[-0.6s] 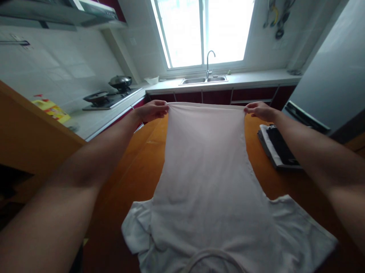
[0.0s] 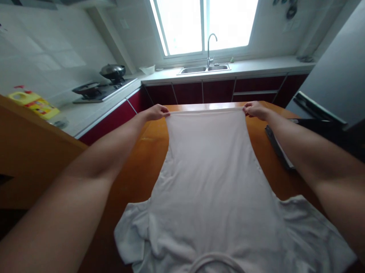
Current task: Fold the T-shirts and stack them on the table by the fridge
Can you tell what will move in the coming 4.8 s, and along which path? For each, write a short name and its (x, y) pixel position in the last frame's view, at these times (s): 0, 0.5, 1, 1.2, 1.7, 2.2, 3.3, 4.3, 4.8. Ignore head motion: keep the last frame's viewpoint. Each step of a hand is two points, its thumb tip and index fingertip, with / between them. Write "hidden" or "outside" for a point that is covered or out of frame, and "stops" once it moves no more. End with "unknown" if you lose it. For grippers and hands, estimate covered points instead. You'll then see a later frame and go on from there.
white T-shirt: (212, 184) (215, 178) (215, 180) (212, 178) (211, 178) (211, 180) (210, 180) (215, 185) (219, 197)
left hand: (170, 115)/(169, 117) (177, 113)/(177, 112) (187, 127)/(188, 122) (187, 126)/(184, 121) (183, 122)/(182, 118) (180, 122)/(178, 120) (190, 124)/(188, 119) (171, 207)/(172, 187) (176, 234)/(181, 209)
right hand: (240, 110)/(244, 111) (243, 113)/(243, 112) (244, 115)/(242, 113) (232, 122)/(235, 118) (234, 119)/(237, 117) (240, 117)/(239, 116) (227, 119)/(232, 114) (274, 203)/(276, 184) (267, 235)/(259, 207)

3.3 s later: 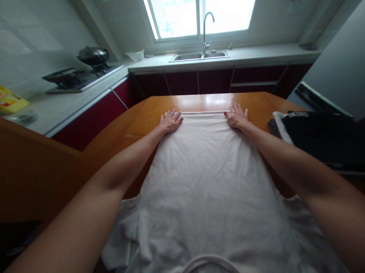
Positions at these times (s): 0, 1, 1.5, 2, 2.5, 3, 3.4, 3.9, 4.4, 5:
white T-shirt: (205, 180) (217, 241) hidden hidden hidden hidden hidden hidden hidden hidden
left hand: (183, 119)/(180, 112) (157, 220)/(160, 195) (161, 260)/(168, 227) outside (113, 225)/(111, 223) (93, 261)/(112, 216) (101, 239)/(109, 213) (135, 237)/(137, 207) (145, 251)/(148, 217) (143, 260)/(146, 222)
right hand: (224, 113)/(230, 108) (278, 212)/(279, 189) (272, 257)/(263, 220) outside outside/(195, 245) (198, 256)/(192, 238) (199, 254)/(192, 237) (211, 243)/(202, 218) outside/(173, 258) outside

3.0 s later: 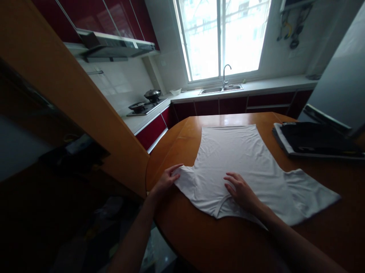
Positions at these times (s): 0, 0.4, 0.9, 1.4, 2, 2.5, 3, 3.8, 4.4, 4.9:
left hand: (182, 175)/(183, 165) (178, 175)/(179, 167) (194, 176)/(193, 166) (199, 184)/(198, 171) (198, 186)/(198, 172) (206, 198)/(208, 182) (208, 176)/(206, 164) (209, 176)/(207, 167) (172, 171)/(171, 167) (169, 189)/(166, 191)
right hand: (227, 185)/(223, 180) (227, 184)/(223, 180) (234, 183)/(228, 173) (221, 198)/(214, 183) (217, 228)/(207, 202) (273, 201)/(271, 185) (274, 184)/(275, 172) (259, 168)/(262, 159) (266, 167)/(265, 162) (265, 170)/(263, 165)

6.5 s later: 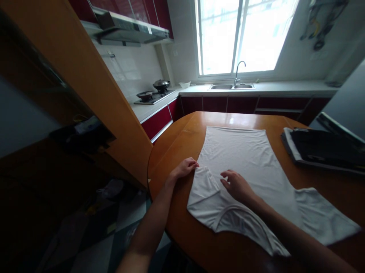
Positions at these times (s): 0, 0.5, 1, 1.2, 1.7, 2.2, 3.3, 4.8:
left hand: (199, 165)/(198, 168) (197, 163)/(198, 168) (196, 163)/(200, 162) (197, 163)/(199, 162) (201, 172)/(200, 169) (201, 171)/(200, 168) (196, 172)/(200, 167) (195, 164)/(201, 161)
right hand: (222, 179)/(220, 177) (205, 171)/(204, 170) (208, 168)/(205, 162) (209, 170)/(206, 163) (209, 170)/(211, 163) (211, 174)/(208, 161) (209, 176)/(207, 169) (207, 180)/(206, 169)

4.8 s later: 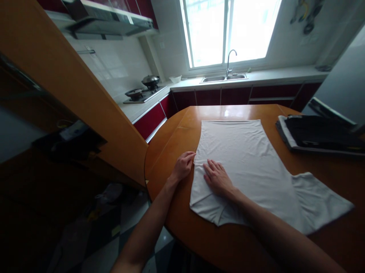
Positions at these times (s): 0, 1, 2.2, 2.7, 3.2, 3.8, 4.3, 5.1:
left hand: (192, 160)/(198, 157) (204, 178)/(206, 166) (204, 177)/(203, 164) (203, 177)/(203, 164) (206, 163)/(205, 161) (208, 163)/(209, 160) (210, 162)/(214, 156) (210, 162)/(212, 163)
right hand: (205, 175)/(204, 165) (212, 171)/(209, 161) (207, 172)/(206, 161) (225, 158)/(221, 151) (273, 179)/(265, 173) (314, 196)/(305, 189) (301, 190)/(293, 185) (308, 194)/(299, 187)

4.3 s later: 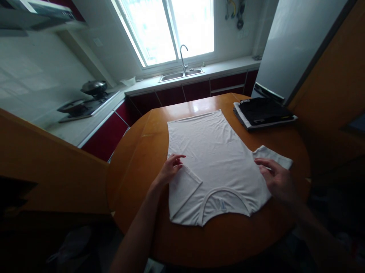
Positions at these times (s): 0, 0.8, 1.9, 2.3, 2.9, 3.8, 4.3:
left hand: (183, 165)/(186, 158) (184, 165)/(186, 165) (203, 172)/(206, 160) (241, 156)/(238, 150) (237, 171)/(244, 158) (236, 162)/(241, 157) (251, 166)/(252, 152)
right hand: (260, 166)/(254, 163) (265, 167)/(258, 162) (282, 158)/(283, 158) (262, 156)/(262, 150) (255, 148)/(248, 146) (252, 146)/(249, 147) (256, 144)/(252, 146)

